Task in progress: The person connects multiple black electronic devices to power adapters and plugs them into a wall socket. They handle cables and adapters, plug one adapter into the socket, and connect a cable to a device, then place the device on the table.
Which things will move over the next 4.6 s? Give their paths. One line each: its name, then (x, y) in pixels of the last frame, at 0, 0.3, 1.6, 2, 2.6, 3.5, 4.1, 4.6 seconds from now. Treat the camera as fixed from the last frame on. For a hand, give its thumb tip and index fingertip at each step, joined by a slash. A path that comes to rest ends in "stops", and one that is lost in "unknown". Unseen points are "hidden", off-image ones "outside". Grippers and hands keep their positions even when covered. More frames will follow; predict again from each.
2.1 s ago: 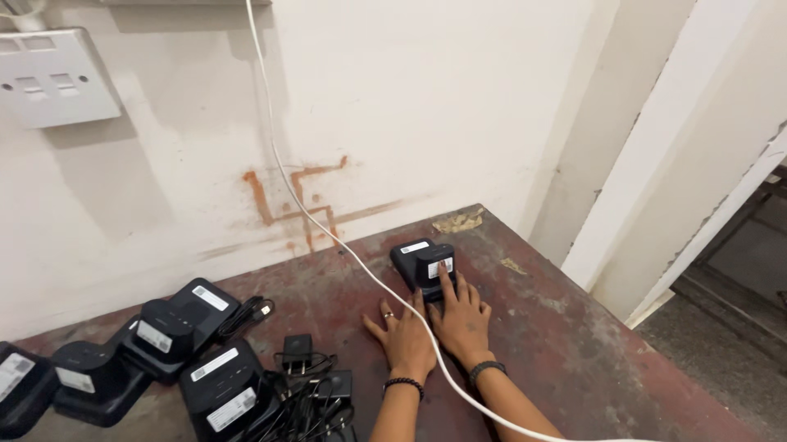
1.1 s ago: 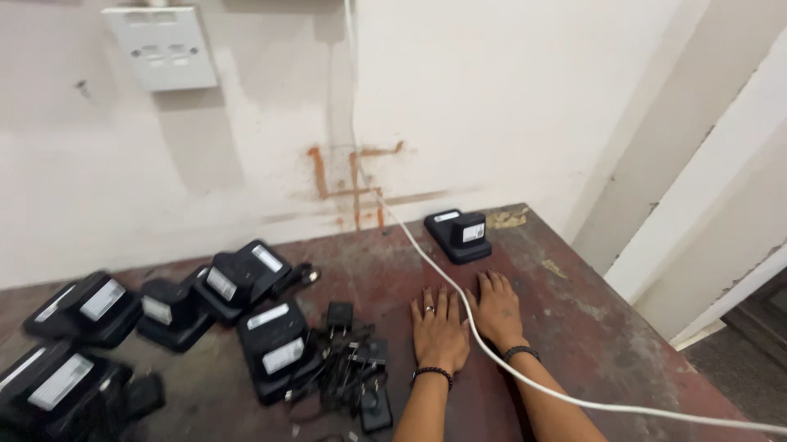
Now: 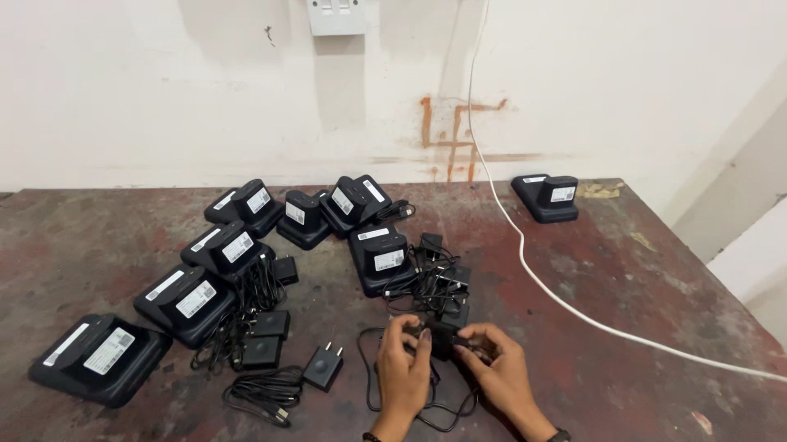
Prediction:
black two-pin power adapter: (440, 338) (435, 355) (437, 345) (462, 343) (578, 270) (569, 221) (571, 207) (572, 212)
black USB cable: (433, 395) (430, 394) (410, 392) (421, 391) (500, 339) (500, 339) (500, 339) (508, 333)
left hand: (425, 334)/(416, 323) (465, 370)/(437, 338) (439, 332)/(452, 340) (458, 328)/(470, 328) (589, 289)/(557, 256) (602, 282)/(573, 250) (598, 283)/(571, 253) (539, 271)/(541, 268)
right hand: (456, 353)/(459, 336) (465, 364)/(467, 355) (472, 367)/(468, 380) (488, 360)/(485, 349) (575, 286)/(581, 277) (559, 243)/(574, 232) (565, 244)/(573, 219) (540, 289)/(545, 258)

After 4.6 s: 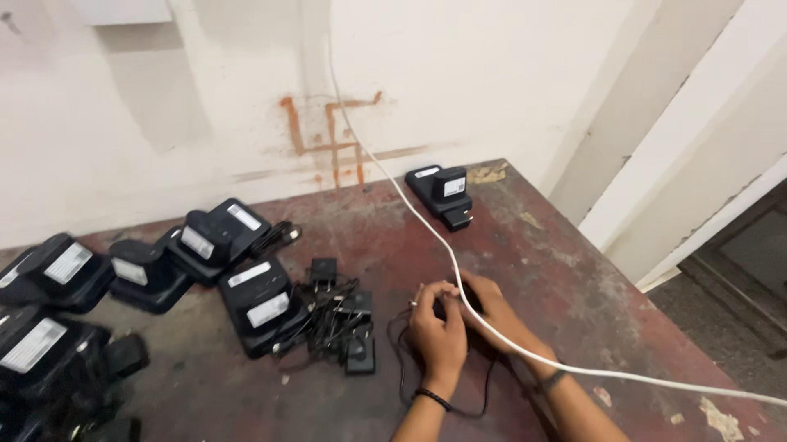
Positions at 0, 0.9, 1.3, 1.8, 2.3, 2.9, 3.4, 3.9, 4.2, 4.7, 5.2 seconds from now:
black USB cable: (437, 344) (459, 314) (443, 328) (455, 344) (459, 360) (465, 341) (460, 338) (458, 349) (443, 350) (426, 367) (381, 376)
left hand: (451, 292)/(452, 288) (460, 337)/(452, 321) (451, 332)/(449, 325) (473, 361)/(458, 373) (476, 371)/(463, 396) (441, 328)/(458, 329) (439, 329)/(454, 345) (464, 355)/(437, 327) (452, 382)/(443, 328) (450, 406)/(417, 353) (350, 368)/(351, 373)
right hand: (457, 303)/(457, 268) (478, 328)/(482, 313) (469, 357)/(462, 332) (471, 364)/(470, 305) (480, 366)/(451, 304) (485, 324)/(478, 302) (452, 356)/(475, 303) (463, 342)/(462, 328) (435, 362)/(437, 343) (409, 390)/(413, 361) (388, 414)/(385, 385)

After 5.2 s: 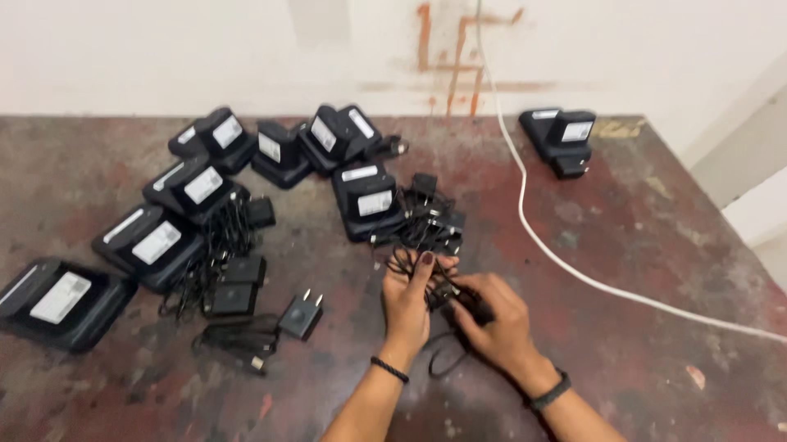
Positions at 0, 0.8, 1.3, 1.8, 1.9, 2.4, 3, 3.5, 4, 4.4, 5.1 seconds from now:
black USB cable: (440, 292) (404, 290) (408, 282) (402, 277) (402, 275) (442, 289) (422, 278) (406, 277) (417, 277) (434, 277) (397, 268)
left hand: (429, 259)/(428, 265) (387, 240)/(397, 246) (391, 240)/(398, 241) (389, 241)/(393, 239) (391, 242)/(395, 241) (445, 267)/(446, 251) (412, 246)/(421, 246) (385, 237)/(395, 237) (389, 238)/(398, 241) (428, 254)/(429, 253) (374, 235)/(381, 229)
right hand: (455, 305)/(458, 280) (428, 321)/(432, 304) (453, 304)/(448, 311) (467, 290)/(472, 270) (442, 312)/(440, 292) (475, 282)/(481, 271) (442, 303)/(453, 273) (437, 306)/(442, 296) (476, 284)/(475, 280) (499, 279)/(490, 272) (460, 297)/(459, 287)

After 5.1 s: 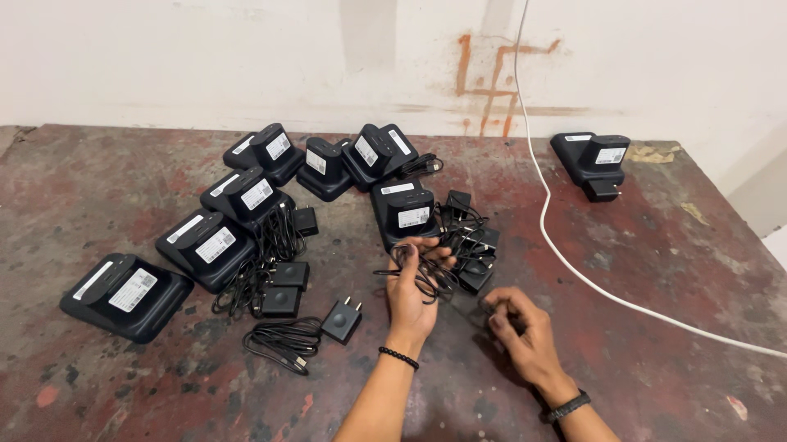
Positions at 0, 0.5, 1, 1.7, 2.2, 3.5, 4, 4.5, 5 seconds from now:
black USB cable: (433, 280) (445, 271) (428, 290) (494, 302) (494, 290) (458, 290) (451, 287) (465, 292) (456, 295)
left hand: (411, 248)/(418, 242) (431, 257)/(422, 236) (394, 245)/(403, 233) (518, 362)/(508, 259) (505, 302)/(499, 266) (455, 261)/(451, 256) (438, 255)/(438, 250) (460, 264)/(459, 252) (453, 260)/(457, 266)
right hand: (496, 311)/(494, 301) (559, 284)/(548, 285) (470, 354)/(468, 342) (531, 287)/(531, 286) (527, 288)/(537, 276) (481, 314)/(489, 285) (478, 314)/(484, 288) (486, 312)/(488, 293) (478, 314)/(479, 303)

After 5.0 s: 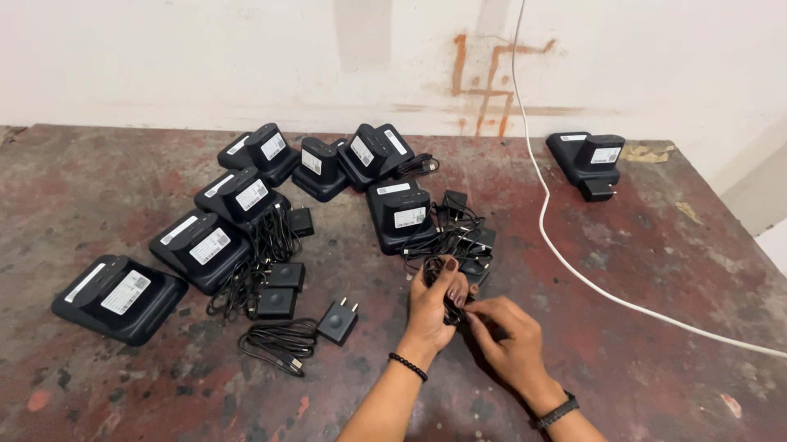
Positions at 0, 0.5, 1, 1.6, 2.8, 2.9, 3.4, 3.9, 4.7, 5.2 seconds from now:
black USB cable: (450, 295) (453, 293) (454, 293) (478, 277) (484, 288) (482, 286) (578, 281) (626, 237) (610, 230) (624, 219)
left hand: (448, 260)/(451, 266) (452, 263)/(462, 259) (441, 257)/(466, 265) (483, 279)/(474, 260) (488, 283)/(477, 271) (486, 283)/(474, 276) (582, 277)/(565, 268) (615, 295)/(618, 257) (614, 300)/(614, 269) (617, 302)/(613, 280)
right hand: (472, 314)/(473, 303) (461, 324)/(470, 294) (457, 324)/(463, 289) (501, 293)/(496, 274) (519, 286)/(509, 274) (517, 287)/(509, 273) (605, 294)/(606, 266) (640, 251)/(650, 224) (616, 251)/(634, 259) (644, 246)/(647, 238)

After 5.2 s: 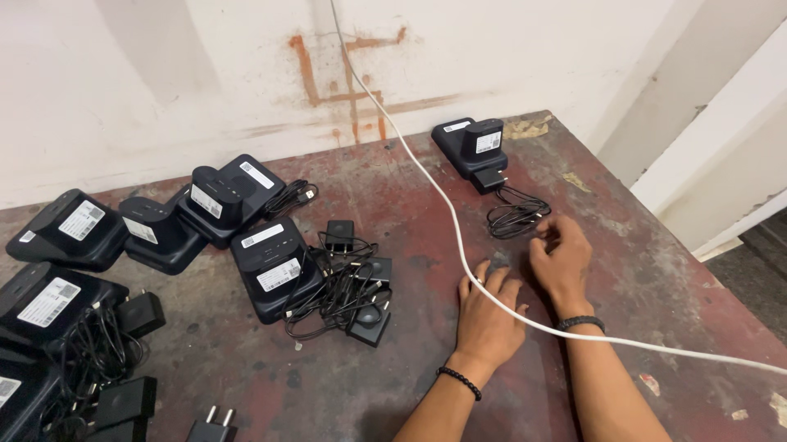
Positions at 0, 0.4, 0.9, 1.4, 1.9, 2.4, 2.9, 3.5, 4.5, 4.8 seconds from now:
black USB cable: (516, 212) (518, 200) (510, 204) (499, 218) (499, 186) (504, 191) (505, 208) (489, 171) (457, 204) (457, 204)
left hand: (524, 308)/(516, 285) (523, 306)/(516, 286) (524, 304)/(518, 279) (531, 287)/(501, 231) (530, 251)/(498, 192) (527, 237)/(485, 194) (525, 226)/(476, 193) (528, 230)/(483, 186) (270, 342)/(257, 323) (265, 350)/(222, 317)
right hand: (540, 238)/(541, 228) (511, 240)/(518, 210) (526, 222)/(528, 192) (526, 231)/(520, 218) (523, 168)/(517, 162) (514, 207)/(503, 165) (519, 228)/(508, 202) (513, 173)/(499, 154) (345, 309)/(333, 297) (279, 371)/(258, 354)

